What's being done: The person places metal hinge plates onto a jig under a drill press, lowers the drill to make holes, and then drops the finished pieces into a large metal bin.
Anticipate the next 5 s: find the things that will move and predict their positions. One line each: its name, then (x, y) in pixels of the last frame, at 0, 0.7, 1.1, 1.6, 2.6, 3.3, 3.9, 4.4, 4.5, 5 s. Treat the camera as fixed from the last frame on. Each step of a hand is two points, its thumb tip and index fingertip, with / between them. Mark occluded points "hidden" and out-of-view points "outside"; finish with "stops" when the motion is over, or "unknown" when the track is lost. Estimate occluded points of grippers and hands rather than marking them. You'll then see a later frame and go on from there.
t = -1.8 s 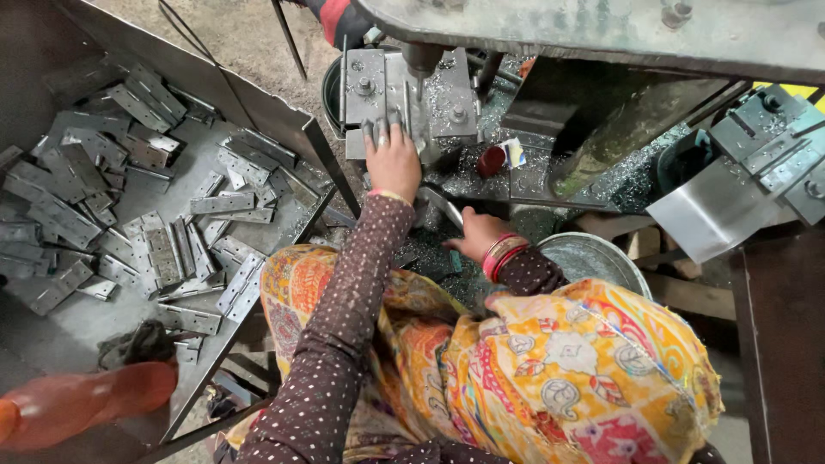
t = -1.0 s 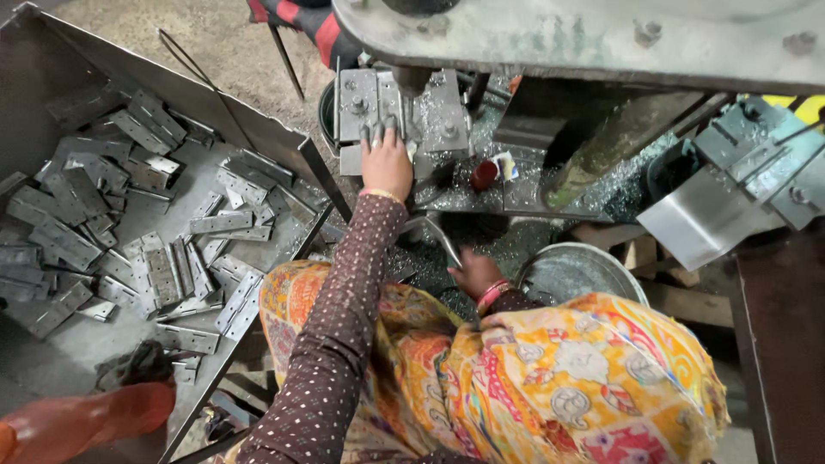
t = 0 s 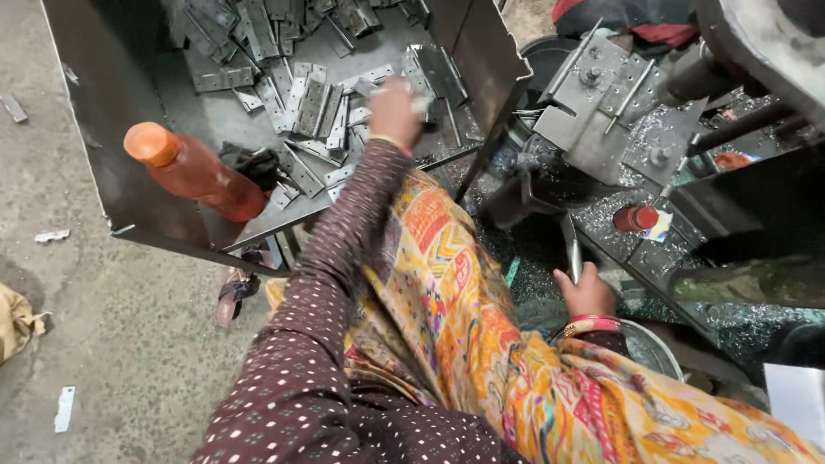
bent metal drill press lever: (569, 238) (574, 238) (575, 239) (573, 234) (567, 242) (565, 242) (569, 240) (580, 241) stops
steel hinge plate: hidden hidden hidden (355, 119) (579, 142) (614, 146) (617, 152) (610, 159) (603, 161) (621, 146)
left hand: (418, 99)/(414, 98) (350, 134)/(336, 122) (353, 127)/(339, 108) (359, 147)/(355, 128) (561, 178)/(579, 156) (592, 187)/(621, 166) (580, 203)/(600, 188) (572, 201)/(602, 184) (567, 206)/(589, 190) (584, 190)/(605, 166)
right hand: (557, 272)/(582, 277) (561, 272)/(581, 276) (561, 272)/(580, 277) (557, 267)/(578, 269) (553, 278)/(576, 277) (552, 278)/(575, 276) (555, 275)/(577, 275) (564, 269)/(598, 264) (566, 268)/(594, 267) (566, 266)/(591, 266)

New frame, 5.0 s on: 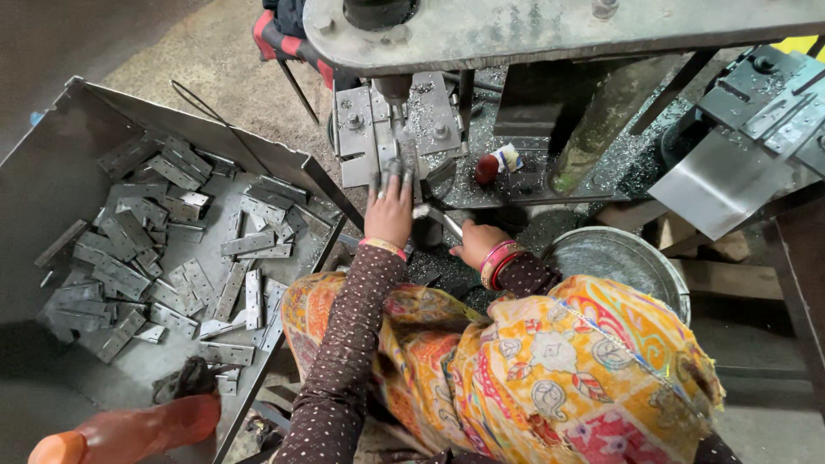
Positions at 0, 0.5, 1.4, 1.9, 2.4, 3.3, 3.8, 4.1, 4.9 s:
bent metal drill press lever: (446, 220) (447, 221) (453, 241) (455, 233) (448, 221) (446, 232) (448, 221) stops
steel hinge plate: (397, 152) (395, 143) (396, 138) (396, 128) (398, 128) (388, 117) (407, 169) (391, 157) (399, 153)
left hand: (403, 198)/(401, 171) (400, 175)/(391, 157) (403, 162)/(393, 145) (401, 162)/(391, 145) (401, 155)/(398, 150) (388, 135)/(386, 125) (400, 201)/(400, 178) (378, 176)/(373, 163) (410, 190)/(394, 159)
right hand: (452, 252)/(470, 237) (457, 255)/(474, 235) (468, 267)/(481, 255) (465, 263)/(479, 248) (456, 254)/(472, 236) (462, 266)/(475, 251) (452, 234)/(469, 197) (451, 239)/(465, 203) (452, 259)/(469, 232)

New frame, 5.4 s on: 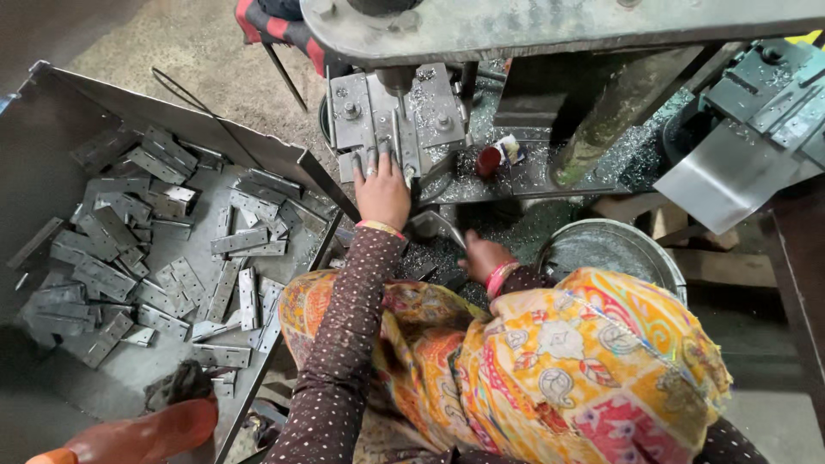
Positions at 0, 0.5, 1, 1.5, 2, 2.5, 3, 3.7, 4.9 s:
steel hinge plate: (394, 142) (393, 137) (391, 127) (384, 109) (258, 244) hidden hidden hidden hidden
steel hinge plate: hidden hidden hidden hidden hidden (245, 292) (236, 227) (245, 219) (254, 316)
left hand: (399, 176)/(391, 157) (398, 169)/(390, 156) (398, 153)/(390, 143) (382, 137)/(379, 122) (267, 240)/(260, 231) (248, 306)/(236, 297) (245, 253)/(241, 235) (254, 216)/(238, 213) (258, 327)/(250, 315)

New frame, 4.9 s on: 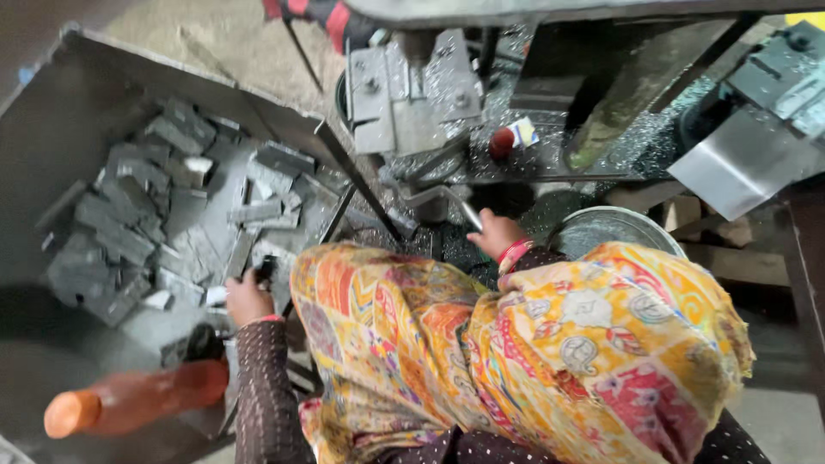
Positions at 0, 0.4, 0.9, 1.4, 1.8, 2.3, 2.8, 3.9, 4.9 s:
steel hinge plate: (258, 271) (336, 117) (406, 128) (417, 109) (418, 100) (413, 86) (417, 80) (425, 113) (383, 106)
left hand: (261, 282)/(253, 270) (354, 147)/(350, 117) (413, 165)/(400, 129) (422, 148)/(410, 121) (420, 140)/(412, 118) (417, 117)/(407, 100) (419, 111)/(415, 101) (424, 145)/(422, 124) (359, 126)/(354, 98)
right hand: (469, 234)/(486, 222) (466, 236)/(483, 224) (461, 229)/(478, 216) (465, 222)/(485, 209) (475, 237)/(489, 226) (474, 234)/(489, 223) (468, 226)/(486, 214) (472, 210)/(492, 176) (466, 228)/(483, 189)

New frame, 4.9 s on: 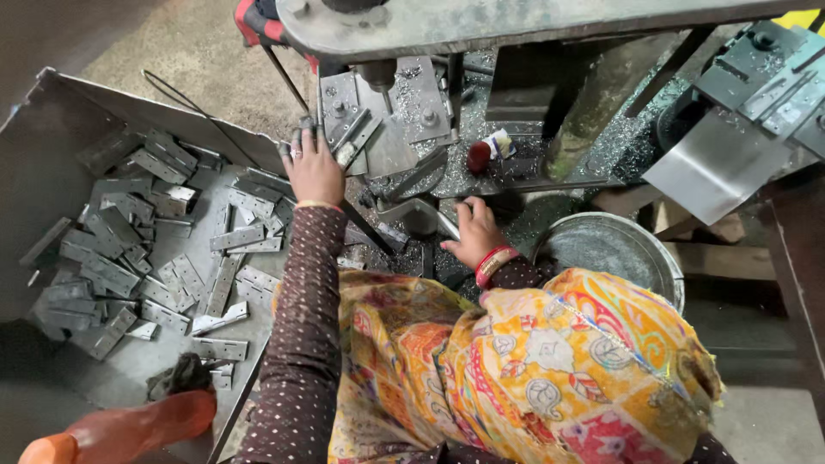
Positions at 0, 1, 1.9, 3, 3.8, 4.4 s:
steel hinge plate: (351, 137) (393, 148) (390, 138) (388, 112) (368, 129) (263, 281)
left hand: (329, 158)/(322, 131) (406, 181)/(390, 156) (396, 183)/(386, 165) (395, 142)/(388, 128) (382, 145)/(382, 140) (228, 296)/(207, 282)
right hand: (445, 248)/(458, 209) (445, 255)/(464, 230) (456, 255)/(470, 242) (460, 254)/(473, 239) (453, 254)/(468, 241) (461, 248)/(480, 228)

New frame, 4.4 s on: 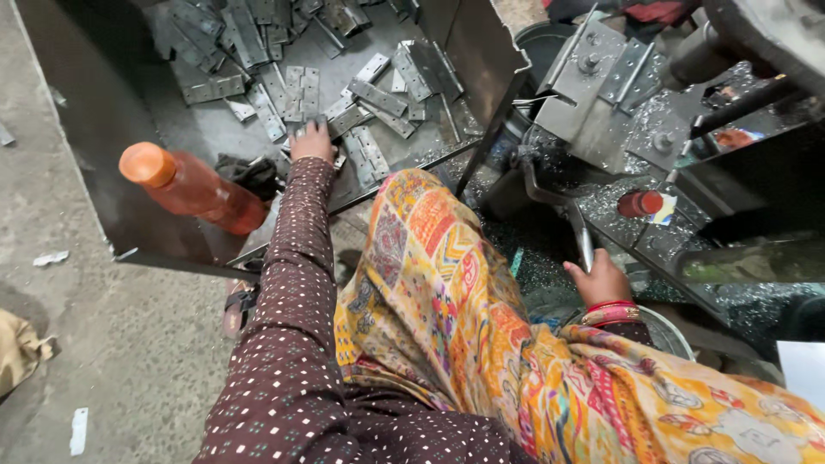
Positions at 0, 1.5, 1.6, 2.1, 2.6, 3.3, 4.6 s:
steel hinge plate: (316, 144) (607, 134) (607, 138) (617, 131) (617, 132) (624, 118) (630, 90)
left hand: (330, 144)/(322, 117) (575, 176)/(578, 147) (582, 180)/(590, 149) (588, 175)/(592, 148) (593, 167)/(597, 142) (597, 155)/(595, 139) (613, 112)/(615, 98)

